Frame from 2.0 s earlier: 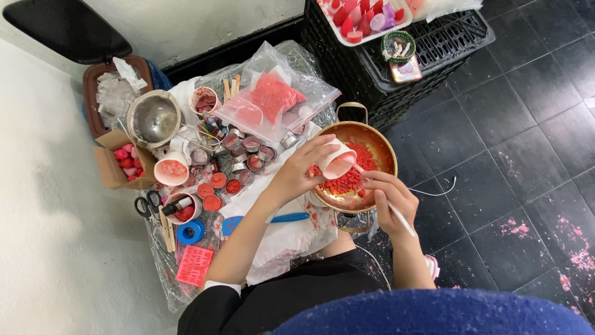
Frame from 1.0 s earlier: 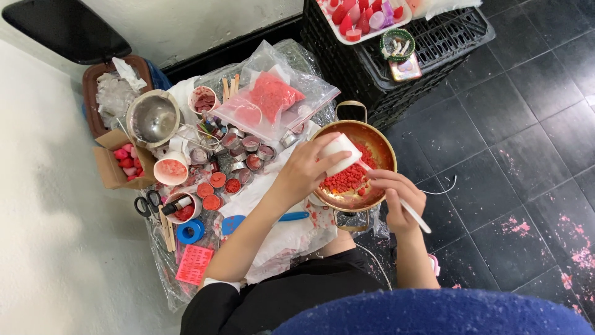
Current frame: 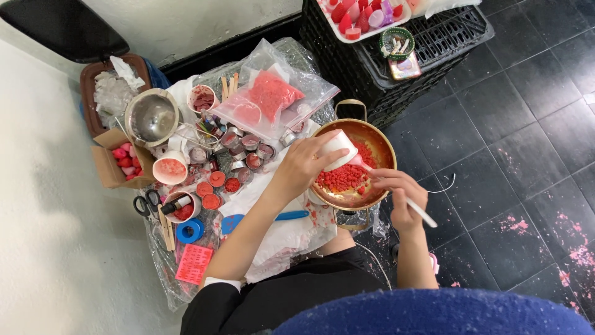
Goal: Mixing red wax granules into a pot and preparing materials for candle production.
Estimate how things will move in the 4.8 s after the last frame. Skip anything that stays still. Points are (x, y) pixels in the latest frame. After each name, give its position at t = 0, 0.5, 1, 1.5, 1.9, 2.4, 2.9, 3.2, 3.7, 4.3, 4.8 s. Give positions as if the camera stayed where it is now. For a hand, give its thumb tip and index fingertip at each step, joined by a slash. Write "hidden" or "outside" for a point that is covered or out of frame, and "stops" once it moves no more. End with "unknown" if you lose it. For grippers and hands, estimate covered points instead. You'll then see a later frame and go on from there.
white paper cup with pink wax residue: (337, 151) (335, 151) (337, 152) (338, 154) (343, 153) (339, 152) (267, 175) (217, 220) (164, 266) (149, 244) (156, 179)
long white plastic spoon: (392, 189) (389, 191) (377, 191) (380, 192) (394, 193) (393, 194) (405, 183) (396, 179) (293, 227) (259, 243) (260, 240)
left hand: (322, 162)/(346, 150) (323, 169)/(336, 142) (329, 174)/(333, 140) (326, 174)/(340, 146) (332, 172)/(353, 158) (327, 169)/(348, 154) (280, 190)/(254, 162) (229, 231)/(199, 216) (182, 272)/(145, 273) (168, 250)/(117, 249) (182, 193)/(129, 178)
right hand: (399, 184)/(377, 185) (402, 192)/(379, 187) (382, 190)/(363, 180) (382, 192)/(364, 186) (410, 196)/(378, 189) (401, 191)/(375, 190) (419, 180)/(396, 179) (414, 175)/(391, 173) (293, 223)/(290, 226) (259, 243)/(256, 244) (261, 241)/(258, 241)

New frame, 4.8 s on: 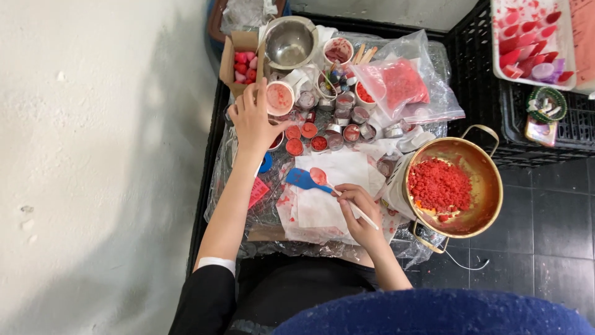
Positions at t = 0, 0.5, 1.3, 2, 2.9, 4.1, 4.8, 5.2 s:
white paper cup with pink wax residue: (277, 98) (270, 108) stops
long white plastic spoon: (343, 198) (293, 188) (280, 196) stops
pink silicone mold: (257, 192) (240, 191) (243, 196) (244, 196) (243, 196) (243, 195) (245, 197) (237, 196)
left hand: (288, 123)/(262, 83) (267, 204)/(262, 194) (251, 209)/(229, 187) (247, 216)/(229, 188) (249, 216)/(251, 209) (284, 191)/(282, 183) (255, 203)/(242, 182) (245, 198)/(240, 191)
right hand: (342, 200)/(340, 199) (292, 195)/(292, 191) (303, 198)/(282, 191) (305, 191)/(299, 181) stops

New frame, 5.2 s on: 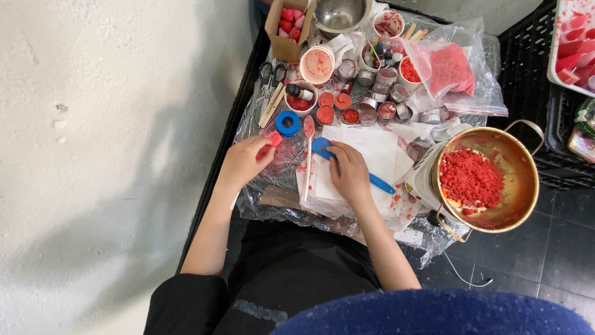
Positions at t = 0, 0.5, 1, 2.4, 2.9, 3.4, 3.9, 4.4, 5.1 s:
pink silicone mold: (268, 144) (258, 142) (233, 140) (239, 150) (245, 151) (246, 150) (243, 150) (243, 150) (250, 148)
left hand: (273, 150)/(269, 142) (252, 141)/(251, 136) (221, 142)/(221, 138) (231, 148)/(230, 145) (239, 150)/(237, 146) (239, 149)/(236, 144) (237, 149)/(234, 144) (237, 149)/(234, 144) (242, 148)/(240, 143)
right hand: (332, 160)/(330, 149) (332, 159)/(330, 148) (275, 147)/(270, 134) (272, 147)/(271, 139) (272, 149)/(274, 146) (273, 151)/(272, 137) (274, 153)/(275, 151) (279, 152)/(279, 146) (351, 136)/(351, 130)

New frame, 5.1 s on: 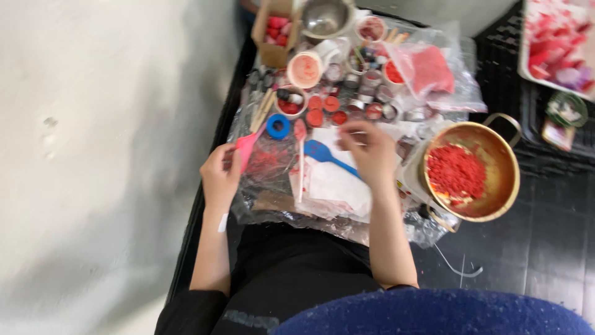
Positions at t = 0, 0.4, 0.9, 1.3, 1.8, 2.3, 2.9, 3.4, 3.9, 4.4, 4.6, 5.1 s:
pink silicone mold: (245, 151) (247, 149) (240, 152) (236, 149) (239, 147) (241, 146) (243, 146) (244, 145) (247, 146) (247, 145) (248, 147) (241, 135)
left hand: (238, 152)/(235, 147) (239, 148)/(237, 144) (230, 150)/(227, 146) (229, 151)/(225, 147) (234, 152)/(229, 147) (235, 152)/(231, 147) (237, 151)/(232, 147) (237, 151)/(234, 147) (246, 150)/(241, 146) (243, 146)/(239, 144) (249, 147)/(245, 145) (235, 137)/(231, 137)
right hand: (344, 134)/(344, 129) (480, 166)/(493, 171) (270, 165)/(264, 152) (267, 156)/(264, 150) (267, 156)/(269, 151) (273, 153)/(266, 146) (271, 154)/(271, 151) (270, 157)/(269, 154) (270, 159)/(269, 155) (277, 158)/(275, 151) (277, 158)/(274, 149) (278, 163)/(278, 158)

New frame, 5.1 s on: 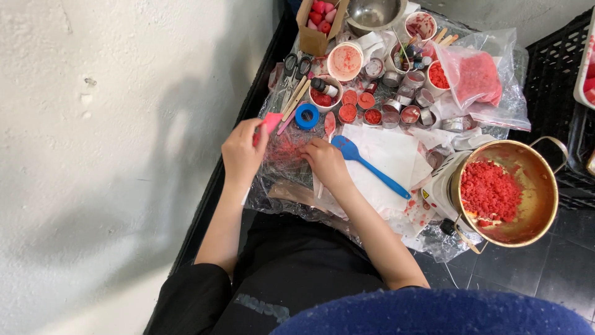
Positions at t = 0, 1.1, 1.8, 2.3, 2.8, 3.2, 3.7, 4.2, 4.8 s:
left hand: (265, 125)/(261, 123) (282, 148)/(283, 141) (282, 145)/(282, 141) (291, 150)/(288, 146) (287, 148)/(284, 146) (285, 150)/(281, 149) (285, 151)/(280, 148) (288, 152)/(285, 150) (283, 157)/(281, 156)
right hand: (302, 156)/(302, 151) (515, 185)/(517, 178) (509, 190)/(513, 185) (501, 185)/(507, 181) (497, 186)/(499, 182) (490, 182)/(492, 178) (440, 164)/(442, 160) (302, 157)/(300, 146) (294, 151)/(294, 148)

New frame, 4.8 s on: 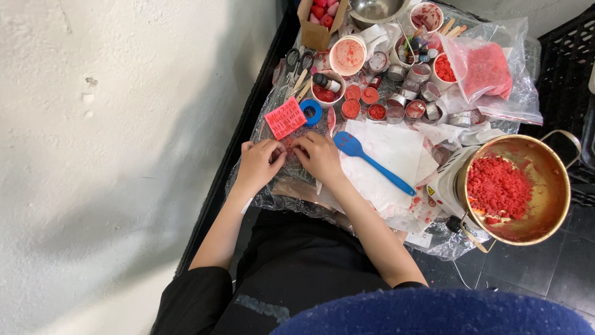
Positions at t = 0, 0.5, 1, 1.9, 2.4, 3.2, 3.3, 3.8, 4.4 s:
left hand: (285, 155)/(282, 154) (283, 154)/(281, 152) (290, 154)/(286, 151) (293, 151)/(291, 148) (293, 152)/(290, 152) (291, 151)/(289, 151) (291, 151)/(288, 151) (470, 148)/(467, 142) (469, 151)/(475, 147)

